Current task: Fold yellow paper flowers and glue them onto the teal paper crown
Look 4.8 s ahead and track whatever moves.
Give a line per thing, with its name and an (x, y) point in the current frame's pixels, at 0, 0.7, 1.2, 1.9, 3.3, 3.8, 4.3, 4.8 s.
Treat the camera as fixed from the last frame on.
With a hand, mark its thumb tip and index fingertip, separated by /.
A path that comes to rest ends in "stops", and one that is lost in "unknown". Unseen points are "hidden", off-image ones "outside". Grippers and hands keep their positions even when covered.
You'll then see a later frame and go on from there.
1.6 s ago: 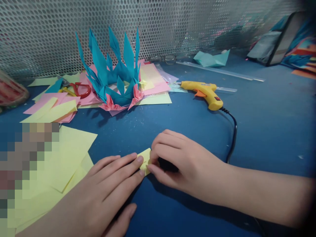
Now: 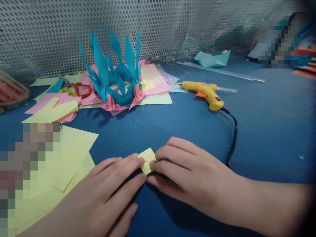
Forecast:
small yellow folded paper flower: (147, 161) (146, 158) (147, 156) (147, 156) (150, 157) (160, 136) (154, 136) (155, 140)
left hand: (125, 191)/(147, 179) (123, 192)/(149, 176) (123, 189)/(147, 169) (125, 193)/(151, 171) (149, 166)/(146, 169) (163, 149)/(159, 152) (159, 148)/(153, 149) (162, 154)/(157, 151)
right hand: (148, 170)/(156, 176) (155, 165)/(153, 175) (155, 164)/(149, 173) (158, 164)/(154, 173) (149, 171)/(157, 152) (169, 144)/(176, 153) (158, 148)/(157, 147) (155, 152)/(160, 149)

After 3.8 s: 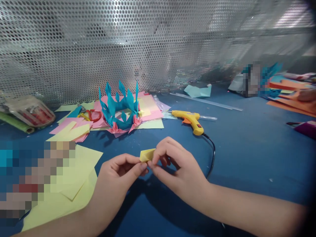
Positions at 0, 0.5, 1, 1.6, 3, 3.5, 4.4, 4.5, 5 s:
small yellow folded paper flower: (147, 155) (144, 155) (144, 158) (142, 156) (142, 159) (144, 163) (146, 163) (147, 163) (144, 160)
left hand: (148, 165)/(146, 167) (147, 164)/(143, 165) (149, 169)/(146, 166) (146, 162)/(146, 163) (148, 163)/(142, 169) (146, 165)/(131, 170) (145, 165)/(143, 164) (147, 164)/(145, 163) (147, 167)/(138, 165)
right hand: (154, 162)/(156, 167) (146, 164)/(145, 163) (143, 166)/(146, 164) (144, 167)/(142, 165) (140, 169)/(143, 163) (146, 167)/(149, 155) (143, 169)/(159, 161) (144, 170)/(158, 162) (145, 169)/(151, 149)

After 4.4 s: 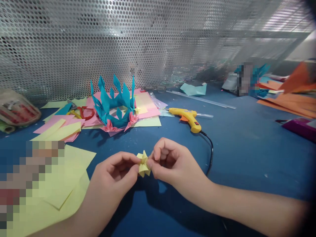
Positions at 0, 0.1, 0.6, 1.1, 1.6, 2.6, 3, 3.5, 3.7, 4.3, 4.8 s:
small yellow folded paper flower: (143, 164) (144, 164) (142, 161) (142, 163) (143, 167) (140, 163) (141, 164) (140, 173) (140, 173) (138, 165) (138, 167)
left hand: (142, 167)/(141, 165) (145, 166)/(142, 165) (145, 169)/(135, 168) (144, 165)/(132, 170) (146, 166)/(147, 163) (146, 166)/(132, 166) (143, 166)/(138, 169) (146, 168)/(142, 169) (147, 167)/(143, 168) (142, 163)/(143, 159) (141, 165)/(144, 162)
right hand: (140, 171)/(157, 162) (142, 172)/(157, 163) (142, 171)/(149, 149) (139, 178)/(145, 166) (148, 171)/(146, 172) (144, 167)/(141, 167) (146, 163)/(143, 166) (145, 167)/(140, 175) (143, 172)/(139, 172) (151, 163)/(133, 161) (150, 161)/(137, 167)

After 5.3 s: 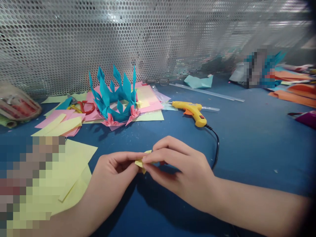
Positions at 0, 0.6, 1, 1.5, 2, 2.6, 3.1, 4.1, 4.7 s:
small yellow folded paper flower: (142, 163) (142, 160) (142, 160) (143, 161) (142, 159) (145, 157) (147, 166) (143, 169) (143, 156)
left hand: (146, 162)/(152, 157) (148, 160)/(141, 140) (147, 156)/(136, 138) (146, 158)/(141, 151) (145, 157)/(140, 156) (148, 162)/(150, 146) (149, 157)/(147, 159) (152, 154)/(140, 173) (143, 156)/(150, 148)
right hand: (148, 162)/(147, 166) (152, 156)/(150, 165) (152, 155)/(149, 164) (154, 159)/(149, 165) (154, 157)/(148, 161) (157, 154)/(150, 161) (156, 161)/(151, 169) (159, 171)/(148, 177) (152, 155)/(147, 161)

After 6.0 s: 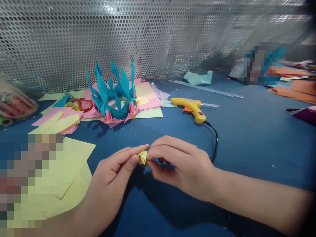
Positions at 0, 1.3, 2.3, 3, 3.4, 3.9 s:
small yellow folded paper flower: (143, 157) (144, 159) (144, 166) (143, 170) (142, 158) (139, 155)
left hand: (140, 154)/(150, 147) (145, 152)/(154, 155) (146, 156)/(146, 176) (149, 157)/(144, 182) (144, 154)/(150, 151) (148, 165)/(144, 149)
right hand: (152, 157)/(148, 166) (154, 162)/(150, 166) (160, 172)/(149, 177) (163, 178)/(149, 182) (151, 164)/(150, 162) (180, 109)/(202, 115)

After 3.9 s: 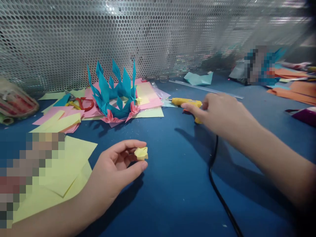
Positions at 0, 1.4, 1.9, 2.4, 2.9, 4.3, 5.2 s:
yellow hot glue gun: (191, 107) (192, 100) (188, 118) (188, 120) (189, 121) (192, 123) (195, 123)
left hand: (149, 164)/(146, 148) (152, 163)/(156, 149) (150, 162)/(152, 163) (151, 162)/(153, 162) (152, 161)/(153, 162) (151, 162)/(155, 154) (152, 161)/(153, 145)
right hand: (181, 109)/(202, 115) (175, 125)/(192, 109) (187, 123)/(191, 121) (191, 121)/(186, 120) (192, 121)/(187, 121) (193, 121)/(193, 123) (191, 122)/(192, 123)

